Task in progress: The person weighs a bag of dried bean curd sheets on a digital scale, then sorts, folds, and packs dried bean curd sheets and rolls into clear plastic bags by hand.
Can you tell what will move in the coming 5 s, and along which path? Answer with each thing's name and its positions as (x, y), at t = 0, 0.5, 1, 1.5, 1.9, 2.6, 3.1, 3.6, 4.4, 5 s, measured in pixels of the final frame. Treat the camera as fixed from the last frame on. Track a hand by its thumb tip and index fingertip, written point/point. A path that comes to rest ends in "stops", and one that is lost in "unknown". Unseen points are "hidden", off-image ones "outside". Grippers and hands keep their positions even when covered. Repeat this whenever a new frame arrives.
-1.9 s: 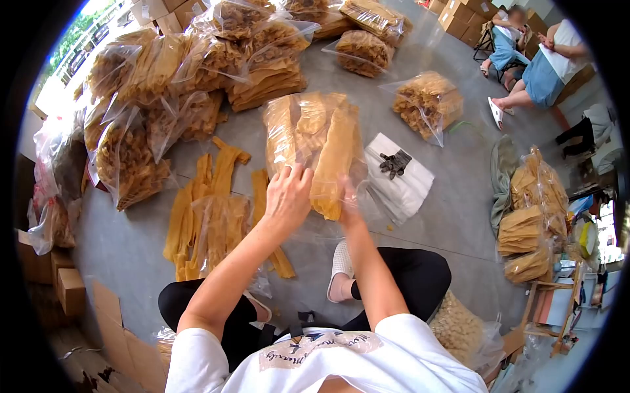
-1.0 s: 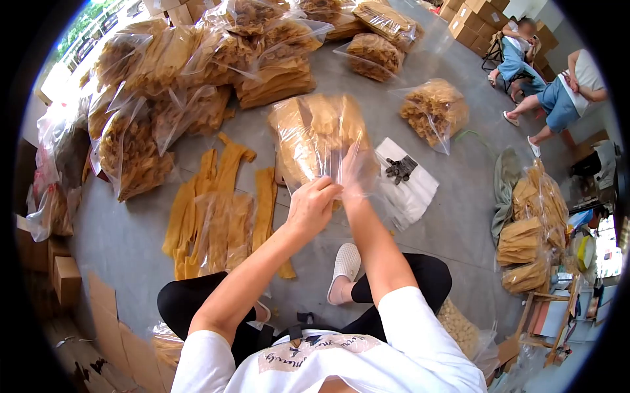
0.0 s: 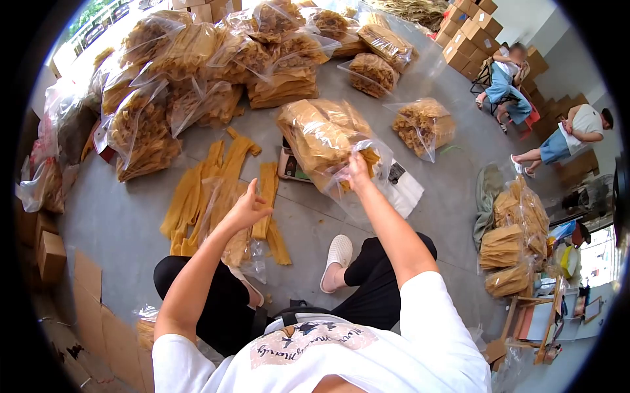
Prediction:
clear zip bag of bean curd sheets: (328, 140) (336, 145) (330, 143) (339, 144) stops
narrow dried bean curd strip: (267, 192) (267, 192) (267, 192) (267, 192) (267, 192) (267, 192) (265, 196) (276, 203) (290, 218) (291, 220)
long dried bean curd strip: hidden hidden hidden hidden hidden hidden hidden (178, 250) (175, 272) (204, 218)
left hand: (270, 211)/(253, 178) (269, 205)/(259, 174) (273, 206)/(269, 172) (266, 204)/(262, 174) (261, 219)/(259, 215) (338, 253)/(341, 246) (272, 233)/(257, 222) (284, 238)/(283, 242) (174, 241)/(167, 250) (196, 245)/(195, 239)
right hand: (350, 154)/(348, 149) (369, 148)/(371, 144) (361, 134)/(363, 127) (369, 156)/(383, 154) (343, 200)/(373, 198) (389, 178)/(404, 166) (296, 233)/(293, 224) (286, 236)/(293, 226) (294, 240)/(299, 232) (292, 242)/(298, 236)

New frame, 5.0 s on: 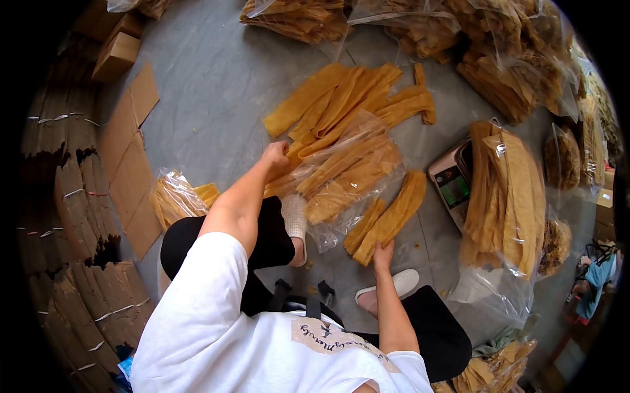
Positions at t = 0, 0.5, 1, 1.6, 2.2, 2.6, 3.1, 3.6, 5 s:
wide flat dried bean curd strip: hidden (287, 143) (362, 207) (376, 204) (379, 226) stops
rolled dried bean curd sheet: hidden hidden (264, 179) (275, 186) (342, 188) (420, 383) outside (487, 339) (499, 291)
left hand: (284, 158)/(287, 149) (310, 113)/(318, 98) (370, 162)/(370, 161) (291, 177)/(286, 170) (334, 156)/(348, 147) (433, 318)/(445, 298) (482, 320)/(506, 286) (489, 305)/(490, 301) (480, 315)/(482, 312)
right hand: (378, 239)/(387, 236) (373, 247)/(391, 237) (353, 245)/(372, 228) (366, 238)/(377, 227) (373, 240)/(397, 219) (414, 332)/(443, 315) outside/(477, 380) (483, 317)/(498, 296) (495, 273)/(494, 265)

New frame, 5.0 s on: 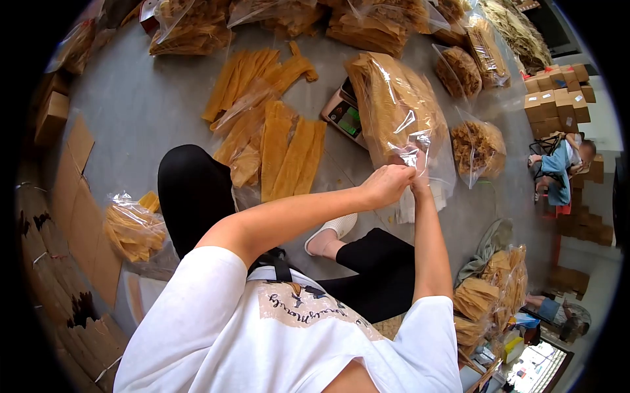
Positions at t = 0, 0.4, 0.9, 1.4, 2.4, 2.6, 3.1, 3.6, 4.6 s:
clear zip bag of bean curd sheets: (396, 110) (397, 114) (398, 120) (395, 113) (387, 188) (327, 200) (308, 204) (313, 205) (327, 205)
left hand: (408, 182)/(408, 179) (401, 201)/(394, 176) (385, 214)/(378, 193) (343, 211)/(343, 184) (294, 258)/(291, 206) (239, 227)/(240, 196) (231, 245)/(233, 227) (235, 240)/(238, 230) (247, 257)/(262, 246)
right hand: (403, 147)/(400, 143) (398, 185)/(399, 177) (398, 182)/(402, 171) (386, 168)/(401, 162) (331, 378)/outside (274, 328)/(256, 318) (321, 270)/(330, 246) (340, 280)/(342, 275) (273, 277)/(277, 275)

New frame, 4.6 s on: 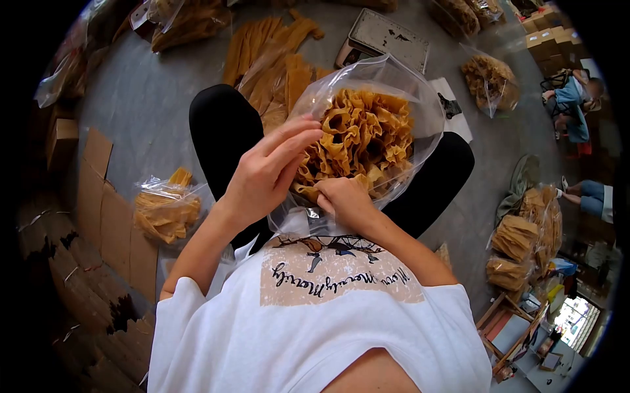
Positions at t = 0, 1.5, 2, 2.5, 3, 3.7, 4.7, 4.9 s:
clear zip bag of bean curd sheets: (359, 140) (361, 133) (366, 126) (371, 128) (366, 129) (363, 129) (359, 136) (358, 136)
short piece of bean curd sheet: hidden (356, 159) (390, 149) (391, 172) (391, 176) (389, 180) (393, 193) (389, 172)
left hand: (297, 151)/(313, 125) (322, 173)/(323, 153) (326, 162)/(326, 154) (319, 173)/(326, 165) (311, 182)/(325, 175) (313, 186)/(323, 180) (314, 188)/(318, 179) (328, 176)/(315, 152)
right hand: (321, 199)/(325, 198) (390, 152)/(388, 140) (332, 175)/(320, 153) (332, 177)/(333, 175) (334, 188)/(337, 187) (337, 193)/(337, 189) (356, 194)/(351, 185) (367, 171)/(371, 161)

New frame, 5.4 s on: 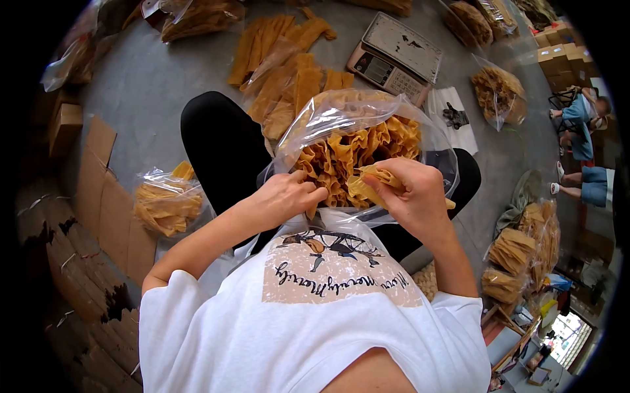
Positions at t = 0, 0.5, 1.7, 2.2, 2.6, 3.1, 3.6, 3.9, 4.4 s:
clear zip bag of bean curd sheets: (359, 152) (352, 150) (373, 147) (368, 153) (347, 136) (341, 147) (337, 146) (335, 145) (344, 136)
short piece of bean curd sheet: (389, 184) (385, 184) (241, 120) hidden hidden hidden hidden hidden hidden
left hand: (302, 204)/(313, 195) (304, 196)/(303, 195) (291, 171)/(282, 137) (291, 104)/(301, 124) (263, 74)/(270, 76) (247, 111)/(242, 94) (304, 233)/(291, 225) (293, 230)/(286, 230) (287, 234)/(280, 237)
right hand: (371, 180)/(376, 169) (352, 178)/(359, 168) (232, 130)/(229, 90) (472, 135)/(465, 136) (456, 135)/(451, 129) (341, 236)/(333, 220) (335, 225)/(327, 216) (326, 221)/(314, 209) (305, 228)/(297, 221)

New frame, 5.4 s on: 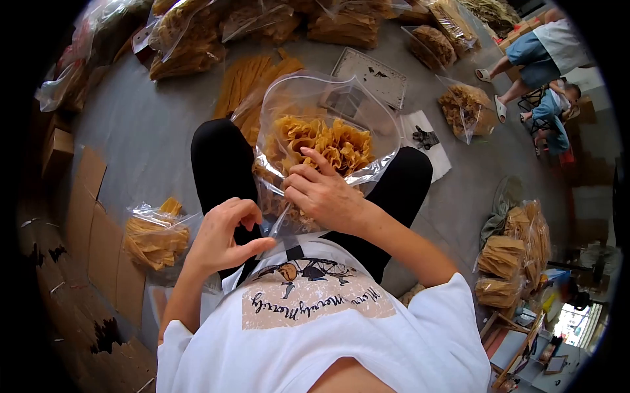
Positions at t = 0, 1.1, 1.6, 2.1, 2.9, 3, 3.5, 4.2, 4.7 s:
clear zip bag of bean curd sheets: (323, 152) (320, 173) (313, 164) (310, 172) (321, 169) (321, 168) (314, 171) (304, 186) (171, 106)
left hand: (272, 237)/(251, 231) (295, 253)/(279, 256) (325, 183)/(305, 174) (321, 197)/(308, 202) (319, 203)/(306, 209) (320, 205)/(306, 209) (313, 205)/(297, 213) (248, 181)/(281, 186) (161, 153)/(181, 126)
right hand: (300, 198)/(294, 194) (328, 168)/(321, 165) (326, 158)/(323, 153) (336, 151)/(328, 145) (363, 70)/(364, 68) (363, 73)/(364, 69) (366, 78)/(363, 72) (334, 91)/(326, 104) (81, 131)/(90, 133)

